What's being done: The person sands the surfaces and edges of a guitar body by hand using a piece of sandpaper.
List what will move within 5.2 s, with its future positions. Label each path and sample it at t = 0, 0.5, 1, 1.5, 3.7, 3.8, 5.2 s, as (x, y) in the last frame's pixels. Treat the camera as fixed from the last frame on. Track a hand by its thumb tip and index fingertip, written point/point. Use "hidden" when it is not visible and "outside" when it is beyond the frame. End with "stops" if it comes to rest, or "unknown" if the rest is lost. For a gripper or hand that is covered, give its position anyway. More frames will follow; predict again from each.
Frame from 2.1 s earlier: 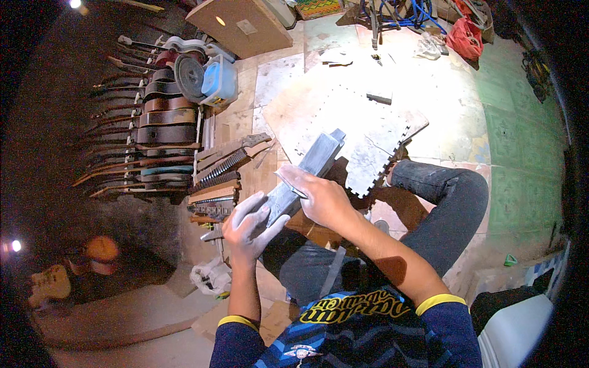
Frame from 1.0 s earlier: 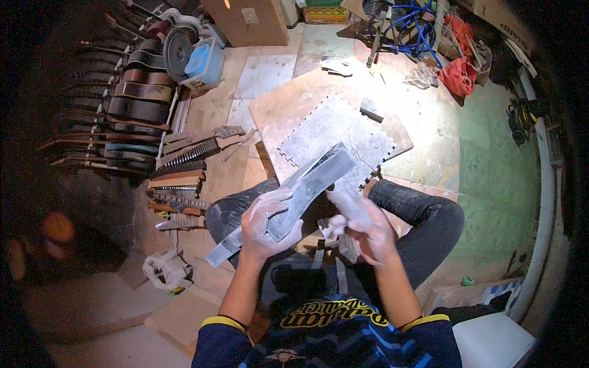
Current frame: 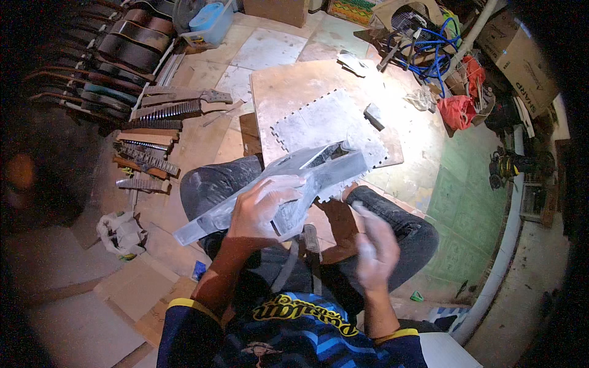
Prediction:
folded piece of sandpaper: (359, 210) (309, 210) (311, 212) (312, 210) (301, 226) (298, 229) (299, 219)
left hand: (302, 217)/(294, 194) (300, 221)/(299, 195) (301, 220)/(298, 196) (298, 222)/(296, 201) (288, 214)/(296, 197) (288, 215)/(296, 197) (295, 209)/(295, 185)
right hand: (365, 234)/(366, 211) (305, 240)/(306, 212) (312, 236)/(306, 219) (314, 234)/(309, 215) (309, 246)/(300, 226) (306, 253)/(295, 234) (304, 249)/(291, 224)

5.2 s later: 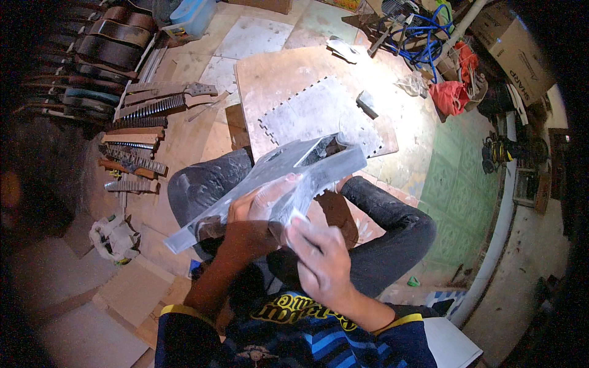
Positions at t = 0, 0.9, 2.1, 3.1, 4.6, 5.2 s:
grey guitar body: (278, 179) (279, 183) (274, 196) (295, 193) (297, 188) (297, 193)
folded piece of sandpaper: (296, 221) (301, 213) (297, 223) (318, 187) (310, 162) (304, 168)
left hand: (292, 208)/(290, 183) (291, 230)/(290, 190) (305, 234)/(261, 164) (306, 224)/(300, 164) (299, 218)/(290, 161) (298, 224)/(290, 161)
right hand: (302, 251)/(289, 228) (314, 244)/(297, 214) (317, 251)/(293, 223) (324, 214)/(314, 185) (319, 202)/(308, 169) (307, 208)/(304, 172)

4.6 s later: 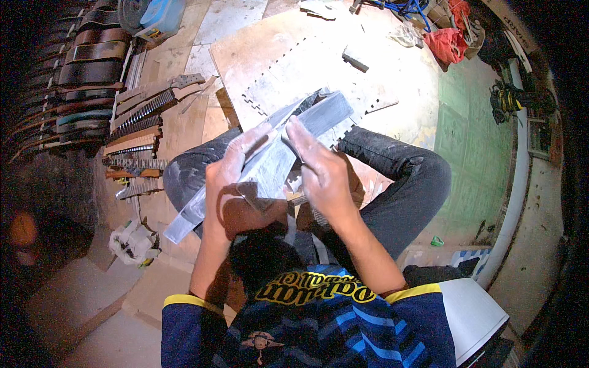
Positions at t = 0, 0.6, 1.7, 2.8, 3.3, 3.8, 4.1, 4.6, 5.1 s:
grey guitar body: (276, 158) (277, 163) (270, 164) (267, 159) (269, 151) (258, 146) (257, 155) (263, 157) (262, 157)
folded piece of sandpaper: (291, 129) (284, 136) (274, 144) (297, 140) (312, 129) (259, 189) (259, 190) (265, 205) (260, 205)
left hand: (284, 190)/(262, 131) (286, 196)/(261, 131) (287, 195)/(257, 127) (289, 185)/(249, 120) (273, 173)/(224, 107) (265, 155)/(219, 103) (270, 173)/(237, 106) (275, 179)/(247, 109) (280, 185)/(252, 110)
right hand: (311, 169)/(290, 136) (296, 177)/(285, 140) (295, 193)/(270, 154) (323, 165)/(300, 133) (328, 176)/(309, 143) (285, 214)/(255, 183) (286, 214)/(256, 180) (293, 232)/(262, 196) (291, 234)/(260, 198)

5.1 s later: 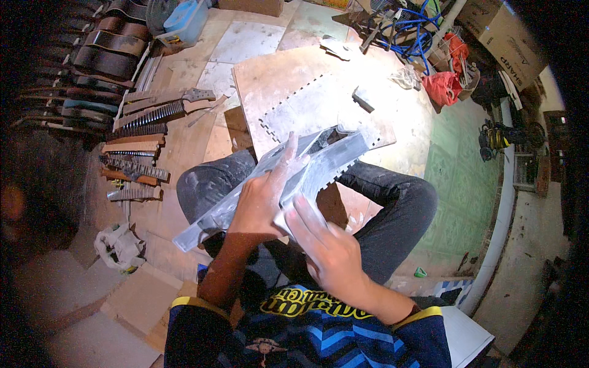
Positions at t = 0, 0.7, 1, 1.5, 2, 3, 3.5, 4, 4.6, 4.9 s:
folded piece of sandpaper: (284, 219) (280, 216) (287, 207) (303, 212) (298, 215) (296, 177) (299, 204) (297, 214) (285, 225) (280, 228)
left hand: (301, 203)/(288, 133) (308, 201)/(292, 137) (308, 202)/(286, 136) (313, 216)/(285, 139) (307, 205)/(272, 136) (312, 212)/(281, 137) (311, 210)/(276, 135) (310, 210)/(275, 135) (305, 193)/(273, 130) (292, 177)/(266, 135)
right hand: (307, 248)/(289, 212) (303, 241)/(286, 214) (307, 237)/(295, 211) (314, 240)/(301, 212) (310, 245)/(295, 215) (310, 223)/(295, 194) (313, 229)/(295, 198) (312, 240)/(295, 211) (313, 245)/(287, 215) (308, 247)/(286, 219)

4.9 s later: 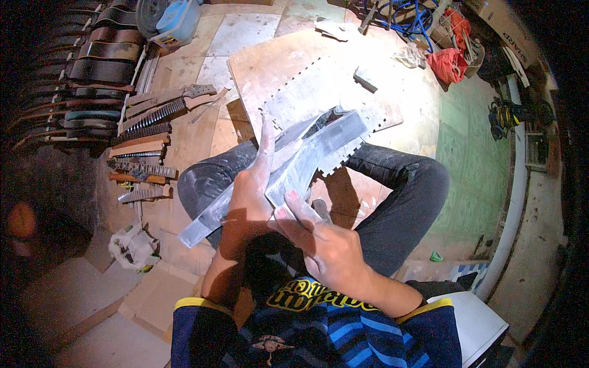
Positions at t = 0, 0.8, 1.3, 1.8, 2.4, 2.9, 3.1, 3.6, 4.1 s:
grey guitar body: (289, 167) (294, 156) (297, 155) (288, 145) (291, 158) (289, 156) (289, 158) stops
folded piece of sandpaper: (280, 217) (285, 180) (330, 123) (355, 147) (302, 167) (300, 167) (300, 173) (302, 169) (297, 167)
left hand: (288, 163)/(259, 123) (294, 174)/(243, 113) (288, 189)/(257, 114) (280, 176)/(257, 127) (303, 198)/(275, 164) (299, 194)/(272, 163) (300, 198)/(272, 166) (305, 200)/(274, 167) (302, 195)/(275, 170)
right hand: (311, 236)/(286, 208) (307, 214)/(282, 178) (341, 149)/(327, 123) (363, 179)/(357, 152) (310, 194)/(301, 167) (302, 202)/(298, 174) (300, 213)/(294, 188) (304, 194)/(300, 173) (301, 198)/(293, 181)

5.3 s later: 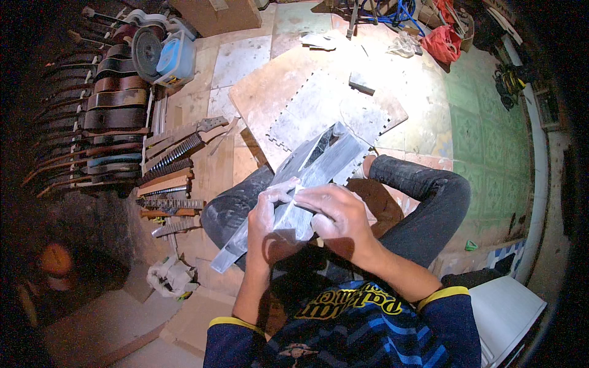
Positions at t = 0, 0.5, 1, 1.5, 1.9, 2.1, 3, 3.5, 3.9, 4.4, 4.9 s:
folded piece of sandpaper: (298, 195) (294, 215) (307, 188) (321, 170) (324, 173) (334, 165) (317, 179) (322, 170) (320, 174) (321, 171) (302, 206)
left hand: (310, 219)/(282, 196) (313, 223)/(283, 196) (317, 226)/(289, 198) (317, 223)/(292, 200) (321, 223)/(295, 197) (324, 224)/(300, 196) (323, 226)/(302, 199) (315, 210)/(291, 195) (311, 210)/(284, 192) (309, 210)/(285, 188) (305, 211)/(282, 182)
right hand: (311, 226)/(299, 210) (309, 240)/(298, 217) (322, 213)/(307, 195) (334, 193)/(320, 172) (341, 189)/(325, 170) (348, 187)/(331, 166) (341, 201)/(319, 177) (342, 198)/(320, 171) (344, 186)/(322, 167) (346, 179)/(327, 157) (326, 220)/(303, 196)

